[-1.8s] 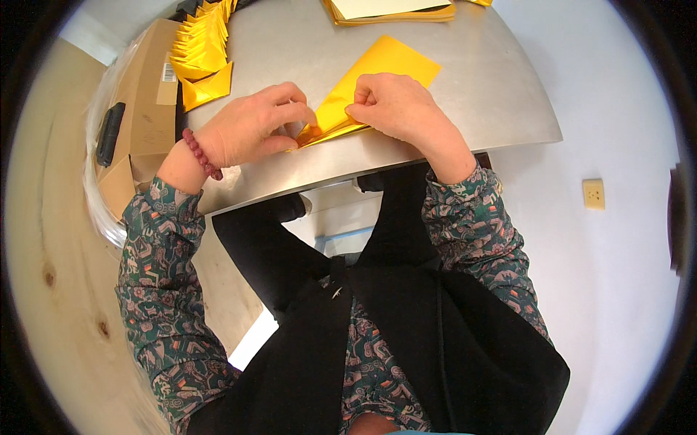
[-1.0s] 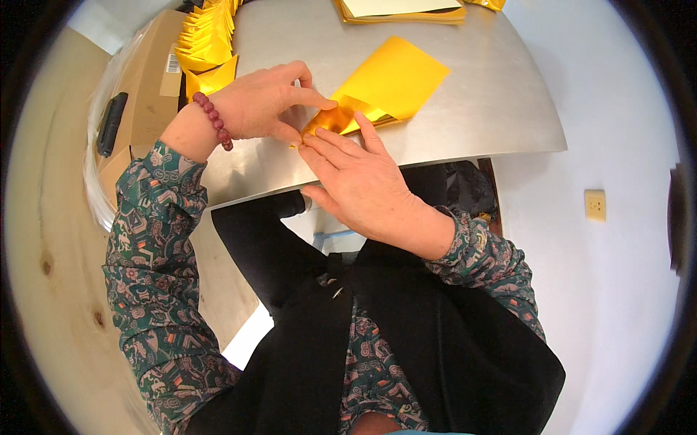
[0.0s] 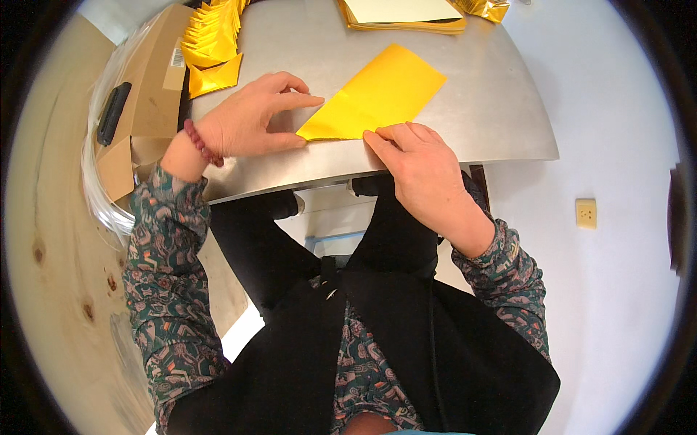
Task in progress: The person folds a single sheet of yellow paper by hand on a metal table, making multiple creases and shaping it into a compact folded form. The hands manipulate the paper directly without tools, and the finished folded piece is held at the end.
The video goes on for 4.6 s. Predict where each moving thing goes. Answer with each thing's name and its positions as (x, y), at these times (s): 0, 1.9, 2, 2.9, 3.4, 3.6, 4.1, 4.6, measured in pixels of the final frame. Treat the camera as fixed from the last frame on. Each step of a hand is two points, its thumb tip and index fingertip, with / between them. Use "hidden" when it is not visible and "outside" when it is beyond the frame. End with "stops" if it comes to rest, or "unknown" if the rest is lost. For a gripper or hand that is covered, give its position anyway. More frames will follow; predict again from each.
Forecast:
yellow-gold foil paper sheet: (376, 99) (361, 95) (357, 96) (336, 117) (335, 119) (333, 122) (336, 123) (343, 117)
left hand: (296, 138)/(320, 99) (334, 218)/(341, 169) (344, 219)/(352, 170) (358, 182)/(361, 147) (347, 192)/(359, 153) (323, 192)/(337, 166) (335, 184)/(336, 177) (342, 166)/(340, 152)
right hand: (399, 161)/(372, 135) (408, 138)/(387, 132) (404, 136)/(387, 130) (374, 124)/(369, 103) (379, 126)/(368, 101) (377, 125)/(365, 101) (378, 130)/(370, 94) (375, 160)/(368, 123)

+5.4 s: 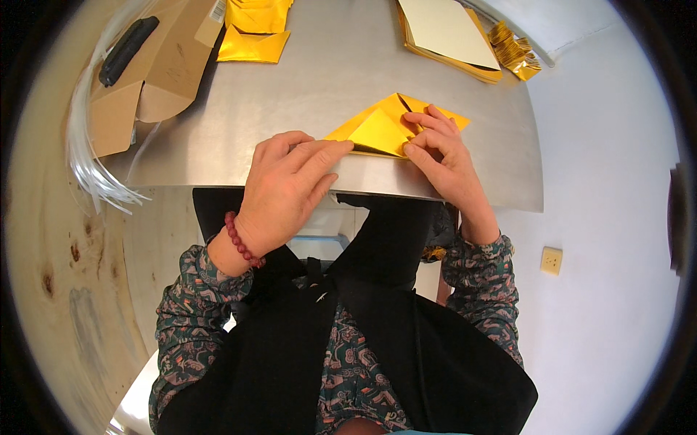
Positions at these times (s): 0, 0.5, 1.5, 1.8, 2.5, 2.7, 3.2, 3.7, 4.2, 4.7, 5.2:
yellow-gold foil paper sheet: (390, 127) (387, 129) (394, 134) (396, 134) (398, 135) stops
left hand: (327, 175)/(343, 142) (332, 185)/(348, 146) (327, 202)/(347, 147) (331, 204)/(348, 147) (334, 208)/(349, 151) (337, 207)/(350, 152) (334, 210)/(349, 153) (323, 217)/(340, 159) (327, 217)/(340, 159) (331, 211)/(342, 157) (331, 208)/(344, 154)
right hand: (407, 150)/(411, 150) (411, 154)/(419, 156) (420, 160)/(426, 165) (423, 160)/(428, 164) (425, 162)/(429, 166) (425, 162)/(430, 166) (426, 163)/(432, 168) (419, 166)/(428, 169) (418, 166)/(429, 169) (418, 165)/(430, 167) (418, 165)/(433, 160)

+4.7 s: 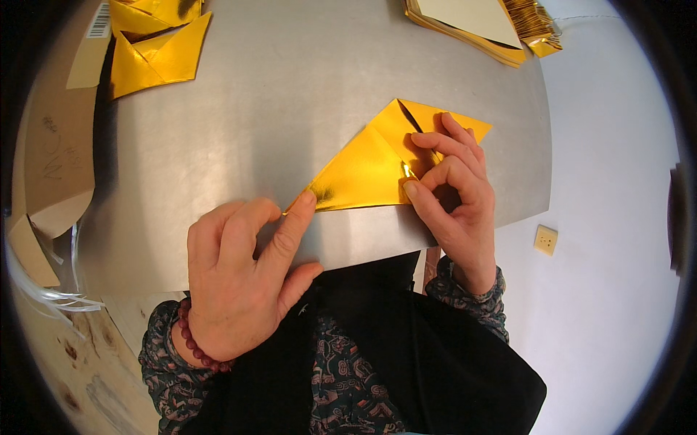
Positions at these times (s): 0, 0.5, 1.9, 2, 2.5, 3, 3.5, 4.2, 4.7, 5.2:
yellow-gold foil paper sheet: (383, 158) (386, 156) (380, 172) (380, 172) (377, 176) (376, 173) (357, 160) (347, 160) (343, 158) (358, 153)
left hand: (302, 266)/(304, 204) (302, 262)/(307, 200) (309, 279)/(311, 212) (308, 280)/(310, 214) (282, 237)/(287, 213) (282, 218)/(270, 221) (258, 200)/(248, 208) (256, 200)/(245, 208) (255, 198)/(243, 204) (258, 189)/(315, 169)
right hand: (407, 186)/(424, 191) (407, 185)/(428, 181) (411, 188)/(416, 146) (411, 187)/(416, 144) (409, 191)/(413, 150) (397, 197)/(405, 155) (382, 184)/(385, 139) (384, 177)/(360, 153) (385, 172)/(362, 149) (392, 166)/(368, 142)

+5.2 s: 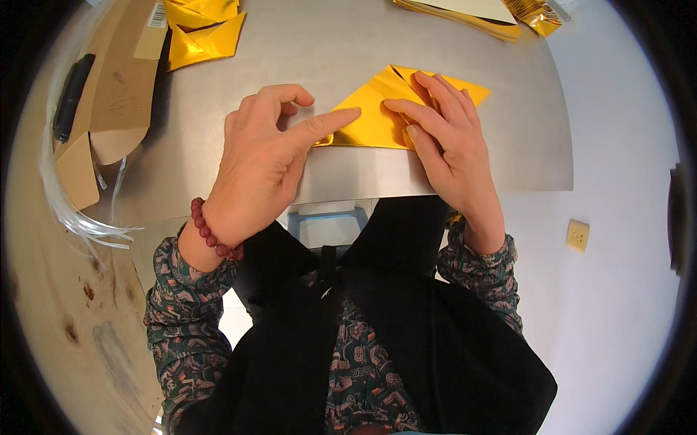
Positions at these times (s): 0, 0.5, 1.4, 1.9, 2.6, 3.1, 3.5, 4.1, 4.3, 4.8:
yellow-gold foil paper sheet: (382, 110) (385, 105) (389, 105) (389, 109) (390, 109) (388, 108) (391, 105) (381, 89) (399, 97) (401, 103)
left hand: (294, 139)/(344, 120) (300, 136)/(339, 126) (374, 216)/(371, 145) (379, 229)/(373, 150) (369, 225)/(375, 149) (349, 223)/(368, 152) (313, 210)/(329, 144) (335, 176)/(339, 128) (331, 171)/(334, 125) (330, 172)/(337, 125)

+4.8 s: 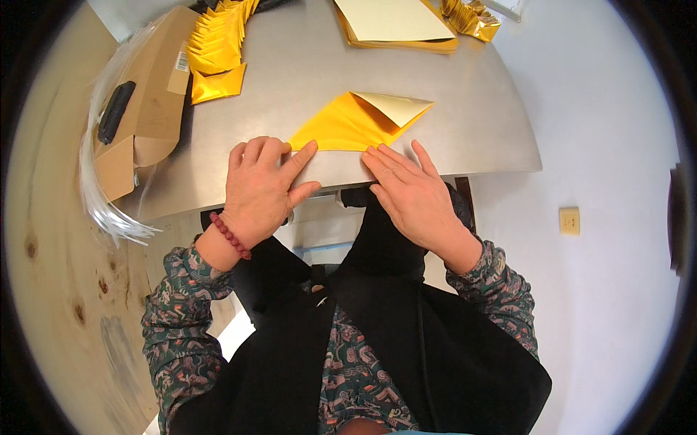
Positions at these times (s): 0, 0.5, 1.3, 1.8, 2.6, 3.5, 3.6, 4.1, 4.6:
yellow-gold foil paper sheet: (358, 122) (360, 118) (357, 118) (357, 119) (358, 121) (353, 146) (354, 155) (363, 135) (368, 145)
left hand: (311, 185)/(312, 146) (312, 184)/(310, 142) (309, 183)/(307, 142) (311, 184)/(307, 144) (312, 189)/(308, 147) (306, 197)/(305, 162) (305, 199)/(303, 170) (299, 150)/(299, 133) (345, 176)/(351, 140)
right hand: (374, 189)/(367, 157) (372, 250)/(365, 225) outside outside outside/(392, 431) (402, 184)/(399, 134) (400, 191)/(396, 147) (421, 132)/(412, 118) (397, 115)/(389, 104)

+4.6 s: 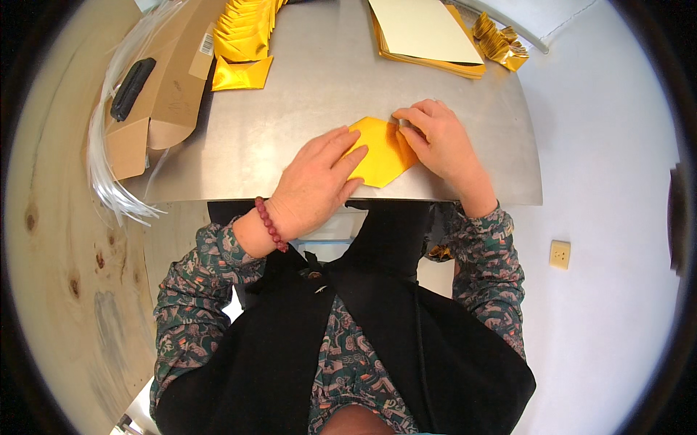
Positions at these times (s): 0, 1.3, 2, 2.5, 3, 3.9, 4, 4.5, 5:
left hand: (352, 178)/(362, 146) (340, 145)/(363, 130) (317, 155)/(341, 153) (304, 165)/(320, 165) (277, 180)/(292, 182) (278, 188)/(293, 179) (281, 186)/(291, 176) (294, 177)/(289, 170) (287, 177)/(286, 173)
right hand: (406, 127)/(400, 116) (381, 147)/(374, 126) (391, 150)/(383, 131) (393, 147)/(385, 128) (391, 144)/(382, 125) (388, 145)/(379, 125) (388, 144)/(379, 124) (385, 144)/(375, 125) (382, 143)/(374, 124)

